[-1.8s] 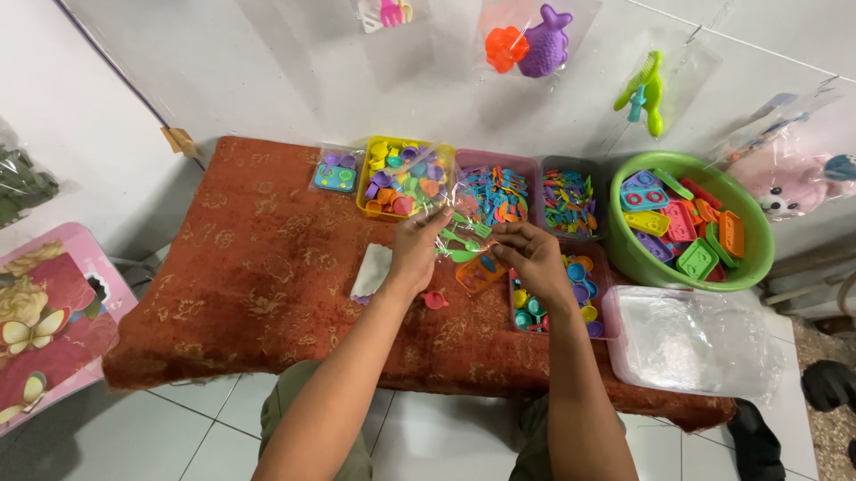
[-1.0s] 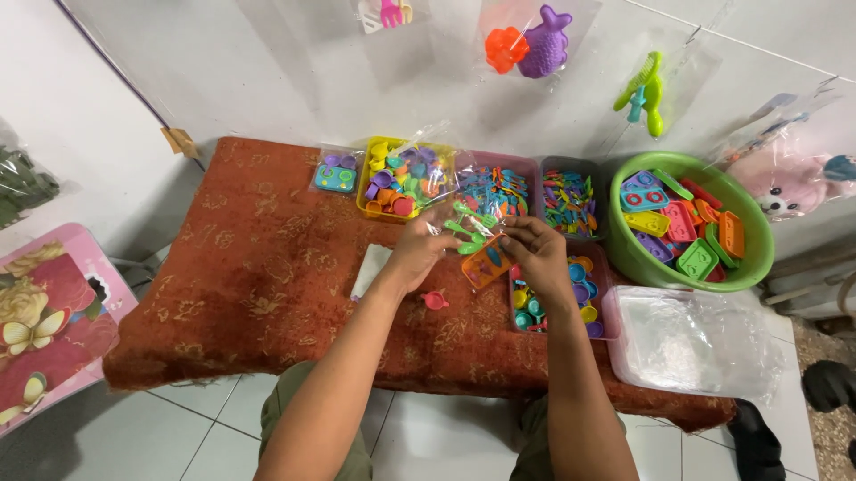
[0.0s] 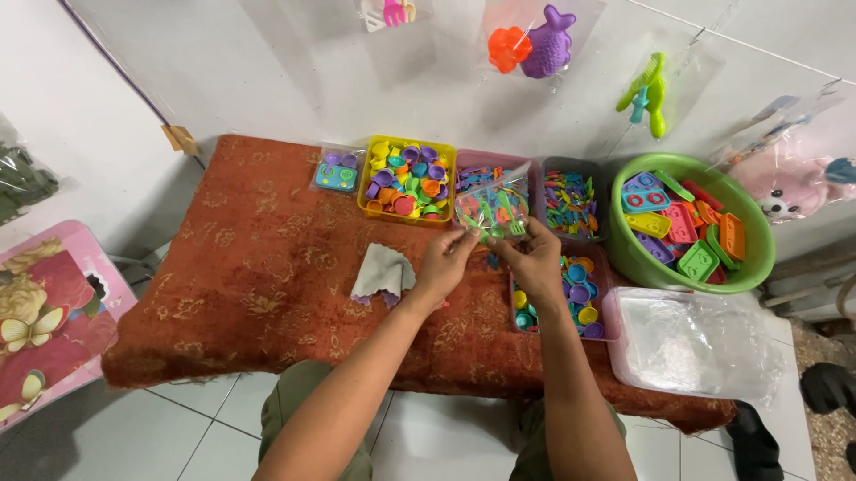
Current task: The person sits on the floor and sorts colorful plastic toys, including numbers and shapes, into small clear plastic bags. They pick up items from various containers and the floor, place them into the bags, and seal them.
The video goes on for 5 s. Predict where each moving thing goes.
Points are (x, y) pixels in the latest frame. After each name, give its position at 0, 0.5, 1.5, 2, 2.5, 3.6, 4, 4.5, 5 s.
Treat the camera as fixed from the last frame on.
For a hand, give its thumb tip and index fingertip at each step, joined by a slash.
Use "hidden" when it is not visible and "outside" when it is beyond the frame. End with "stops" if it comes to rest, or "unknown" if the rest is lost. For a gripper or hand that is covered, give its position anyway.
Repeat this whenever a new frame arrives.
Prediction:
clear plastic bag with orange toy stove and green cutlery: (492, 216) (489, 225) (493, 234) (496, 230) (496, 242) (504, 245) stops
left hand: (477, 234)/(482, 237) (468, 229)/(471, 226) (475, 255)/(481, 248) (481, 246)/(487, 248) (472, 272)/(488, 257) (480, 276)/(490, 260) (484, 271)/(494, 258) (478, 278)/(492, 267) (475, 274)/(490, 263)
right hand: (490, 239)/(502, 231) (507, 226)/(511, 222) (506, 232)/(510, 227) (518, 221)/(524, 230) (518, 225)/(531, 223) (521, 231)/(529, 220) (526, 230)/(532, 219) (522, 227)/(531, 217) (513, 234)/(521, 225)

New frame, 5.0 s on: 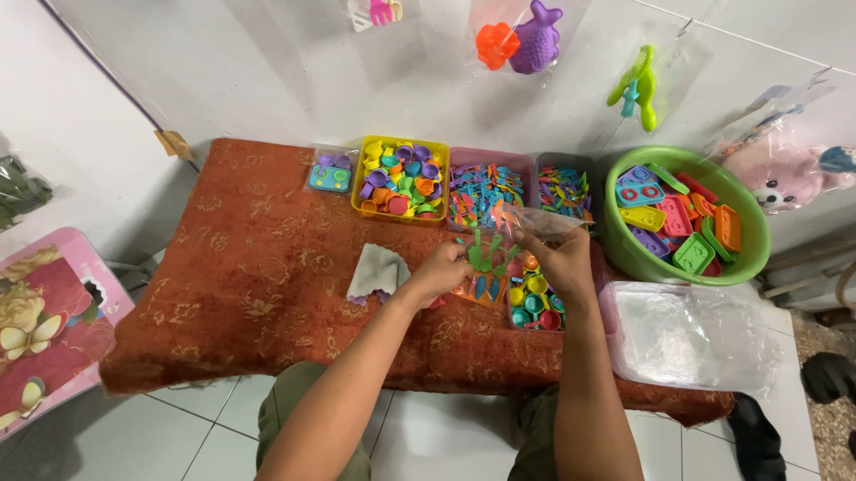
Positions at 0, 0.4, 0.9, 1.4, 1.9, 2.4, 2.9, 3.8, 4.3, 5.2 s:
clear plastic bag with orange toy stove and green cutlery: (496, 250) (495, 247) (496, 245) (498, 247) (484, 225) (485, 223) (482, 222) (480, 233) (496, 251) (413, 199)
left hand: (471, 274)/(486, 262) (474, 267)/(485, 252) (476, 274)/(491, 256) (471, 270)/(487, 252) (461, 239)/(465, 246) (479, 248)/(481, 243) (482, 237)/(479, 220) (465, 223)/(474, 225) (479, 251)/(463, 227) (401, 192)/(407, 189)
right hand: (507, 233)/(515, 224) (512, 241)/(522, 227) (523, 225)/(524, 223) (519, 232)/(525, 211) (491, 270)/(507, 201) (477, 257)/(506, 198) (479, 260)/(501, 204) (495, 236)/(500, 234) (526, 220)/(535, 233) (451, 287)/(451, 283)

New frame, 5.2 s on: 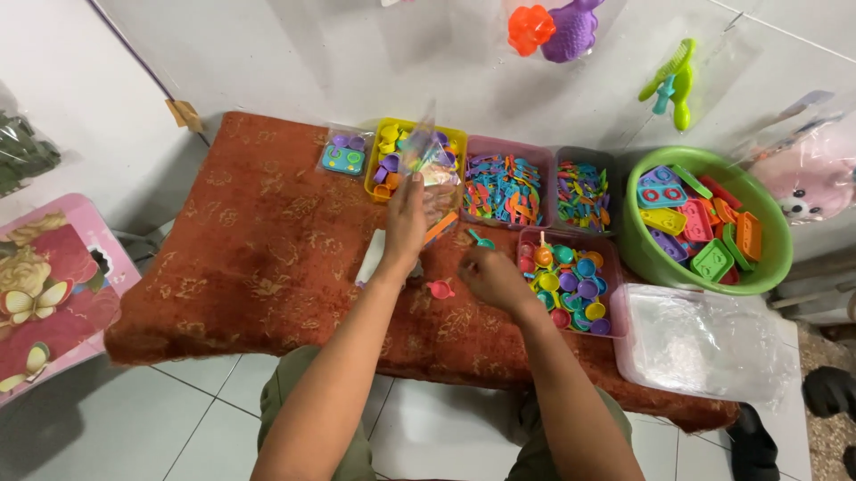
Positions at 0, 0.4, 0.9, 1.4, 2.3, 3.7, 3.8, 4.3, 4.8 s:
clear plastic bag with orange toy stove and green cutlery: (432, 183) (423, 185) (463, 227) (483, 267) stops
small red toy pot: (440, 290) (470, 257) (513, 208) (528, 213) (514, 226) (526, 220) (527, 224) (528, 224) (519, 229)
left hand: (421, 174)/(426, 172) (410, 170)/(431, 179) (466, 207)/(469, 213) (493, 256)/(494, 267) (507, 261)/(497, 277) (503, 264)/(491, 275) stops
right hand: (463, 275)/(463, 272) (433, 297)/(436, 292) (514, 213)/(515, 235) (522, 222)/(530, 214) (520, 228)/(524, 226) (532, 222)/(532, 219) (529, 222)/(526, 220) (537, 207)/(522, 224) (525, 226)/(522, 230)

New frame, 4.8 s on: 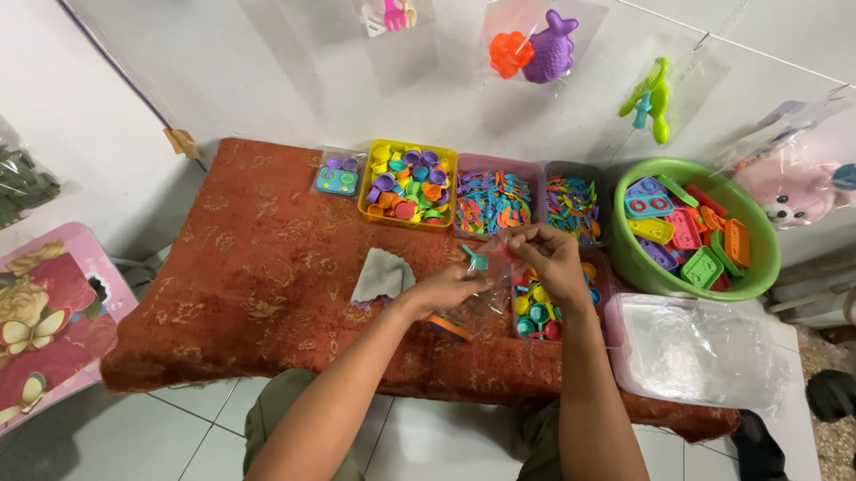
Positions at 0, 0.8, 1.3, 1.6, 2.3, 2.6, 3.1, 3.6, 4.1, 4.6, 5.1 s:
clear plastic bag with orange toy stove and green cutlery: (477, 289) (477, 283) (475, 279) (478, 266) (481, 252) (479, 247) (479, 240) (478, 249) (476, 251) (473, 248) (481, 246)
small red toy pot: (507, 246) (494, 256) (493, 253) (490, 247) (492, 247) (488, 244) (487, 239) (487, 244) (486, 246) stops
left hand: (491, 280)/(489, 291) (494, 273)/(493, 257) (489, 268)/(491, 252) (492, 263)/(491, 245) (486, 249)/(482, 241) (481, 241)/(479, 232) (483, 237)/(477, 224) (482, 239)/(477, 222) (479, 241)/(474, 218) (475, 241)/(473, 214) (489, 273)/(474, 223)
right hand: (515, 241)/(513, 245) (497, 255)/(501, 243) (493, 267)/(500, 242) (490, 256)/(499, 236) (500, 243)/(522, 205) (491, 246)/(494, 232) (490, 245)/(494, 237) (483, 250)/(495, 242) (478, 257)/(491, 240) (487, 245)/(492, 237) (511, 225)/(514, 229)

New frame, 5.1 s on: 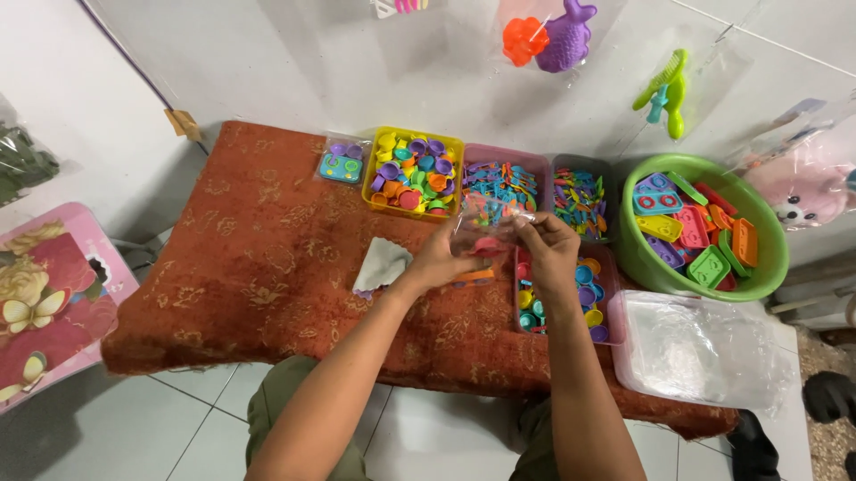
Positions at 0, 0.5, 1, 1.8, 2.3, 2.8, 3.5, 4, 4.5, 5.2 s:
clear plastic bag with orange toy stove and green cutlery: (486, 239) (493, 246) (463, 210) (446, 193) (477, 198) (487, 188) (482, 179) (476, 214) (506, 245) (527, 275)
small red toy pot: (487, 244) (491, 252) (457, 205) (445, 187) (473, 209) (471, 214) (474, 214) (468, 232) (479, 267) (497, 306)
small teal toy frying pan: hidden hidden hidden (487, 256) (501, 251) (501, 245) (506, 241) (520, 239) (616, 238) (641, 235)
left hand: (492, 266)/(479, 215) (483, 273)/(485, 252) (468, 221)/(459, 204) (459, 204)/(450, 190) (475, 209)/(469, 192) (462, 216)/(464, 189) (458, 211)/(460, 193) (452, 222)/(457, 216) (469, 246)/(472, 239) (488, 280)/(493, 278)
right hand: (517, 218)/(519, 223) (546, 210)/(539, 213) (479, 250)/(485, 240) (482, 265)/(482, 250) (481, 254)/(486, 245) (478, 245)/(484, 242) (483, 236)/(486, 230) (526, 237)/(514, 219) (613, 235)/(623, 227) (646, 226)/(655, 210)

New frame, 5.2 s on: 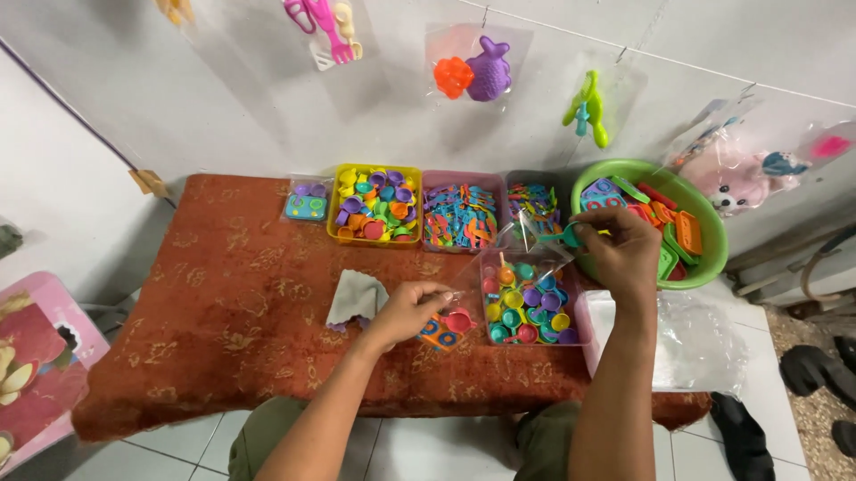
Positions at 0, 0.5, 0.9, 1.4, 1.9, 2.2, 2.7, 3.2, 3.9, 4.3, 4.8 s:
clear plastic bag with orange toy stove and green cutlery: (481, 287) (481, 294) (475, 303) (475, 306) (475, 309) (470, 310) (462, 308) (458, 306) (465, 288) (465, 276) (462, 269)
small red toy pot: (459, 321) (455, 326) (456, 329) (465, 335) (469, 340) (470, 341) (465, 339) (461, 337) (474, 319) (470, 305) (470, 300)
small teal toy frying pan: (570, 237) (557, 245) (533, 256) (529, 252) (515, 259) (499, 257) (498, 256) (468, 271) (466, 263) (472, 261) (454, 283)
left hand: (446, 297)/(453, 295) (447, 305)/(453, 304) (446, 305)/(455, 304) (452, 310)/(457, 300) (453, 317)/(470, 307) (456, 312)/(465, 308) (445, 307)/(452, 302) (453, 317)/(460, 301) (457, 295)/(465, 280) (451, 318)/(460, 289) (449, 309)/(455, 292)
right hand: (579, 228)/(583, 213) (570, 241)/(568, 228) (541, 252)/(535, 240) (539, 251)/(532, 239) (525, 252)/(514, 245) (504, 250)/(496, 243) (487, 260)/(485, 249) (476, 259)/(473, 255) (470, 245)/(465, 243) (480, 239)/(474, 244) (466, 253)/(463, 242)

